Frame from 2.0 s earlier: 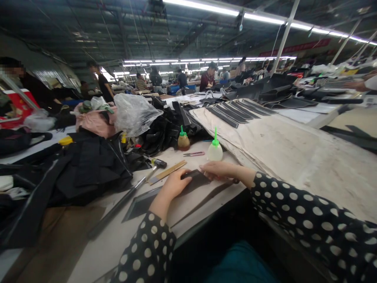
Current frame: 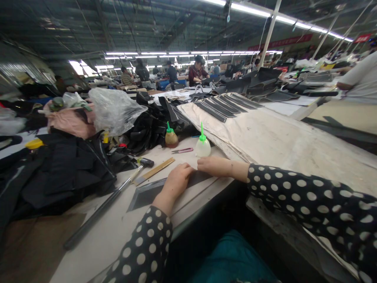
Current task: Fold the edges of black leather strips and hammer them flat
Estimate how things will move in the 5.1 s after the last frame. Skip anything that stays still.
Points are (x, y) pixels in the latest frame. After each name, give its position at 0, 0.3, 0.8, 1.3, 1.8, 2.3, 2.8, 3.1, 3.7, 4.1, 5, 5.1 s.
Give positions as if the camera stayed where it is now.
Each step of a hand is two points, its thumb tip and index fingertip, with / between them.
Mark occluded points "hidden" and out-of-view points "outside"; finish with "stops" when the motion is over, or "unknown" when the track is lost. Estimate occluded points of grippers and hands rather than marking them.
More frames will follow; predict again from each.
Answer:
black leather strip: (165, 188) (164, 187) (186, 181) (184, 182) (181, 184) (177, 187) (185, 182) (173, 187) (185, 203) (179, 198) (203, 214) (203, 215)
left hand: (189, 174)/(197, 173) (183, 177)/(194, 174) (187, 174)/(193, 171) (180, 179)/(187, 176) (176, 182)/(185, 179) (161, 189)/(169, 184) (160, 195)/(166, 185) (147, 205)/(149, 184) (160, 195)/(163, 180) (163, 192)/(163, 181) (154, 194)/(159, 188) (155, 193)/(159, 188)
right hand: (202, 170)/(201, 172) (201, 177)/(203, 175) (204, 170)/(196, 171) (191, 177)/(196, 174) (182, 182)/(185, 182) (179, 183)/(176, 181) (169, 190)/(174, 188) (169, 190)/(171, 186) (167, 193)/(165, 188) (168, 192)/(164, 189) (168, 187)/(160, 187) (168, 187)/(160, 188)

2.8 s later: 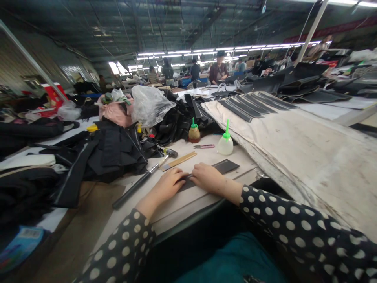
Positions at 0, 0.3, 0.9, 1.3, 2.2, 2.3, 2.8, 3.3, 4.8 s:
black leather strip: (206, 174) (195, 176) (205, 193) (200, 187) (222, 205) (222, 206) (223, 206) stops
left hand: (183, 181)/(189, 174) (173, 187)/(174, 170) (184, 181)/(186, 169) (186, 179)/(186, 170) (178, 179)/(182, 175) (179, 179)/(182, 176) (175, 182)/(183, 181) (183, 177)/(188, 166) (189, 173)/(191, 174)
right hand: (191, 179)/(195, 178) (191, 178)/(193, 175) (189, 180)/(187, 176) (189, 180)/(185, 178) (191, 175)/(184, 175) (191, 175)/(183, 175) (191, 178)/(188, 178) (192, 175)/(184, 175) (202, 180)/(201, 179)

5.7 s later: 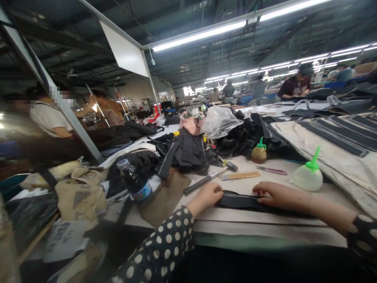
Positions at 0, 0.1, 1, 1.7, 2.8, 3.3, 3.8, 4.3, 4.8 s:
black leather strip: (256, 204) (254, 204) (264, 203) stops
mallet with black grip: (211, 177) (211, 177) (211, 177) (211, 177) (213, 192) (214, 204) (210, 205) (206, 205) (225, 197)
left hand: (222, 193)/(223, 194) (221, 195)/(223, 195) (222, 191)/(224, 194) (219, 192)/(226, 195) (209, 201)/(205, 207) (206, 214)/(202, 221) unknown
right hand: (259, 200)/(253, 196) (246, 197)/(240, 192) (237, 196)/(234, 197) (234, 204)/(236, 202) (246, 215)/(241, 212) (245, 216)/(241, 211) (246, 216)/(241, 211) (249, 218)/(243, 209) (267, 220)/(261, 211)

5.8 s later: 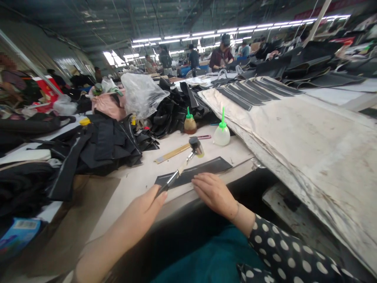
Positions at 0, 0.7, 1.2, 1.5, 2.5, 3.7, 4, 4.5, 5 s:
black leather strip: (194, 171) (200, 170) (196, 172) (197, 173) (194, 173) (187, 169) (187, 169) (188, 169) (181, 160)
mallet with black grip: (173, 178) (193, 166) (198, 171) (189, 180) (141, 164) (152, 161) stops
left hand: (167, 194)/(165, 203) (188, 179)/(184, 186) (190, 182)/(186, 187) (178, 190)/(175, 196) (136, 172)/(136, 165) (163, 181)/(163, 175) (156, 173)/(158, 172) (166, 184)/(173, 178) (144, 149)/(153, 146)
right hand: (196, 189)/(191, 183) (197, 189)/(192, 184) (197, 189)/(192, 185) (197, 188)/(192, 184) (198, 189)/(191, 184) (194, 174)/(188, 170) (196, 180)/(191, 175) (197, 180)/(191, 175) (202, 181)/(195, 177)

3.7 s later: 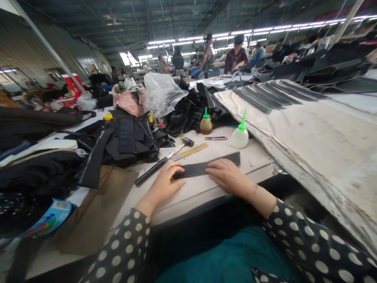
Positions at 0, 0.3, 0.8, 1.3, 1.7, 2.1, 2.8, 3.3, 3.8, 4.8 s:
black leather strip: (205, 167) (205, 167) (206, 167) (201, 157) hidden hidden hidden hidden hidden hidden
black leather strip: (252, 102) (252, 102) (252, 102) (252, 102) (252, 102) (252, 102) (250, 97) (251, 84) (230, 37) (186, 193)
left hand: (181, 177)/(182, 171) (175, 169)/(176, 167) (183, 181)/(190, 175) (167, 144)/(175, 142) (178, 134)/(183, 127) (216, 154)/(219, 155) (214, 157)/(218, 157) (213, 156)/(218, 157) (213, 156)/(218, 157) (236, 198)/(246, 196)
right hand: (213, 172)/(206, 168) (214, 179)/(208, 173) (215, 179)/(209, 173) (221, 181)/(213, 176) (219, 179)/(214, 176) (284, 105)/(275, 107) (257, 113)/(261, 111) (270, 78)/(269, 79) outside (240, 160)/(230, 157)

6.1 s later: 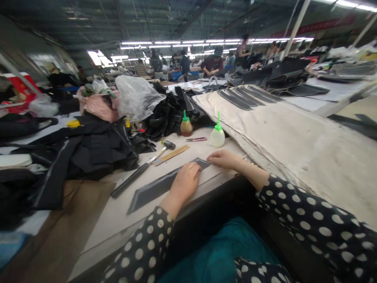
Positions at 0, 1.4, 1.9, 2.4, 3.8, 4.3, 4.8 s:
dark leather piece: hidden hidden hidden hidden hidden (171, 210) (190, 248)
left hand: (200, 171)/(204, 171) (199, 170)/(201, 171) (195, 166)/(196, 168) (187, 163)/(190, 166) unknown
right hand: (209, 160)/(209, 163) (210, 175)/(205, 171) (208, 171)/(207, 170) (210, 172)/(205, 166) (188, 179)/(186, 175) (199, 203)/(179, 225) (202, 244)/(202, 250)

